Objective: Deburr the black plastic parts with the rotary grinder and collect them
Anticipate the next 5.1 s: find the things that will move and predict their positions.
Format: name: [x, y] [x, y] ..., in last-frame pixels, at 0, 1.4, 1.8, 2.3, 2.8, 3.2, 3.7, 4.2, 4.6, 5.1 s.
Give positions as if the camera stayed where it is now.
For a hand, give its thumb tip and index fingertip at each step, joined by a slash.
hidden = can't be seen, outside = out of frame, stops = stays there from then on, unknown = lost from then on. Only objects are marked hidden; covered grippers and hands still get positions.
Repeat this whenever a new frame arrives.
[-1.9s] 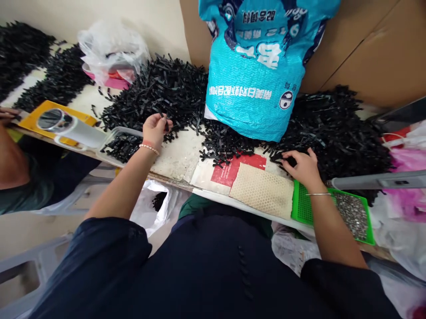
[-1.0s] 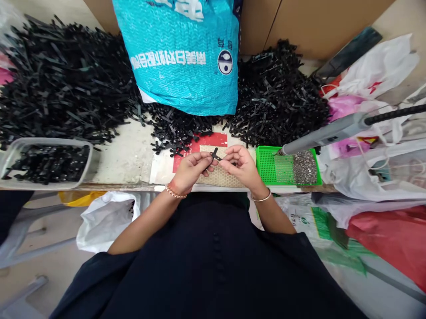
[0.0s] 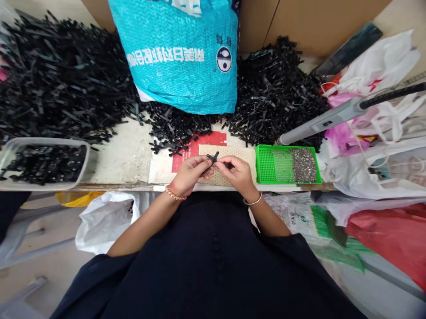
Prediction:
black plastic part: [214, 159] [213, 159] [198, 156] [183, 163] [204, 170] [218, 173] [221, 177] [218, 175] [217, 173] [215, 170]
small black plastic part: hidden hidden hidden [193, 135] [208, 160] [221, 157] [220, 158] [219, 157] stops
left hand: [217, 163]/[213, 164] [217, 163]/[212, 165] [196, 155]/[192, 162] [181, 161]/[180, 166] [202, 169]/[201, 171] [218, 172]/[214, 174] [223, 176]/[218, 180] [221, 174]/[215, 178] [221, 171]/[214, 176] [218, 166]/[211, 170]
right hand: [217, 165]/[217, 165] [215, 165]/[214, 165] [212, 149]/[209, 145] [196, 137]/[191, 134] [207, 166]/[204, 161] [219, 157]/[217, 148] [218, 161]/[213, 151] [218, 164]/[214, 151] [218, 164]/[215, 150] [217, 161]/[215, 148]

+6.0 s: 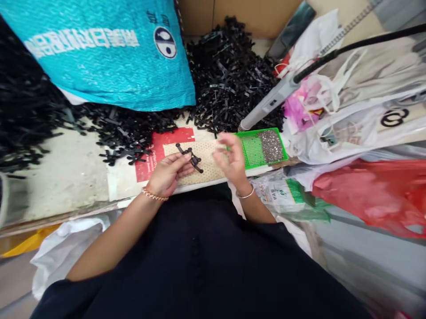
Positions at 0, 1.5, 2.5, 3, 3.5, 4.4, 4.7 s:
grey rotary grinder: [268, 103] [275, 105] [272, 105] [268, 109] [259, 110] [261, 112] [260, 114]
black plastic part: [190, 158] [217, 155] stops
left hand: [195, 156]/[188, 158] [225, 154]/[215, 155] stops
right hand: [217, 154]/[222, 137] [249, 111]/[246, 110] [248, 112]/[246, 112] [241, 111]/[231, 111] [234, 115]/[228, 115] [235, 118]/[229, 118] [233, 121]/[228, 120]

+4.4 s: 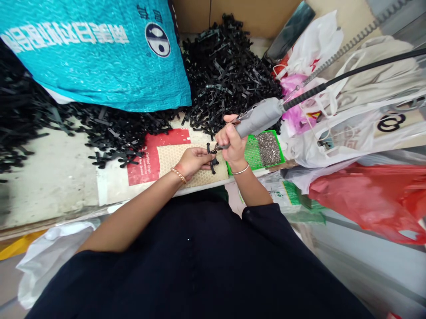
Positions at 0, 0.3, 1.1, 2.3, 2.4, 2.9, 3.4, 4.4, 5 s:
grey rotary grinder: [255, 121] [254, 122] [240, 118] [268, 107] [268, 107] [267, 109] [286, 110] [257, 131] [259, 134]
right hand: [230, 122]/[224, 121] [228, 125]/[224, 123] [218, 129]/[210, 124] [247, 110]/[247, 109] [246, 111]/[246, 110] [247, 112]/[245, 110] [262, 108]/[258, 107] [230, 136]/[227, 134] [229, 138]/[228, 135]

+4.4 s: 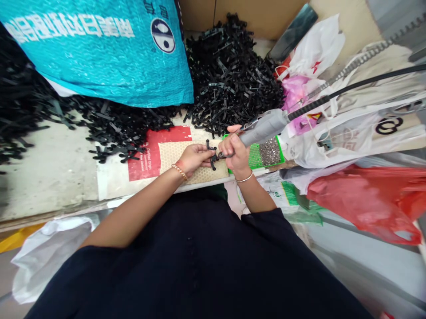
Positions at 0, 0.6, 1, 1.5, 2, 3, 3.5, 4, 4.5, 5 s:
grey rotary grinder: [260, 129] [262, 132] [260, 132] [258, 134] [260, 133] [281, 113] [289, 105] [273, 105] stops

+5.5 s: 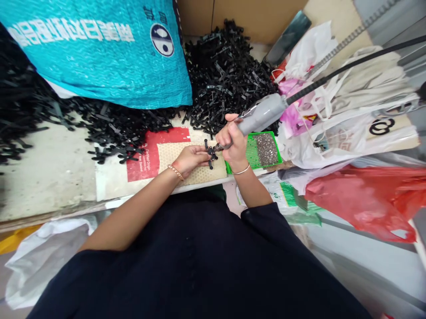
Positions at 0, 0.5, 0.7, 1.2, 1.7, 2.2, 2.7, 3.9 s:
grey rotary grinder: [257, 116] [250, 120] [249, 120] [251, 121] [252, 121] [249, 123] stops
right hand: [232, 118]/[227, 119] [224, 121]/[221, 123] [225, 122]/[221, 123] [224, 124]/[221, 124] [225, 126]/[222, 124] [221, 128]/[220, 126] stops

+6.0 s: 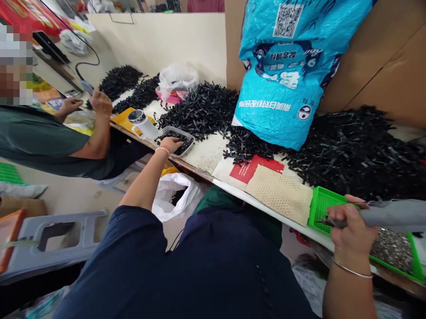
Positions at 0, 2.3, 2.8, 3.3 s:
grey rotary grinder: [389, 215] hidden [372, 173] [372, 173]
black plastic part: hidden hidden [237, 156] [274, 177]
left hand: [183, 144]/[180, 143] [202, 134]/[197, 151] [228, 154]/[231, 152] [264, 182]/[264, 180]

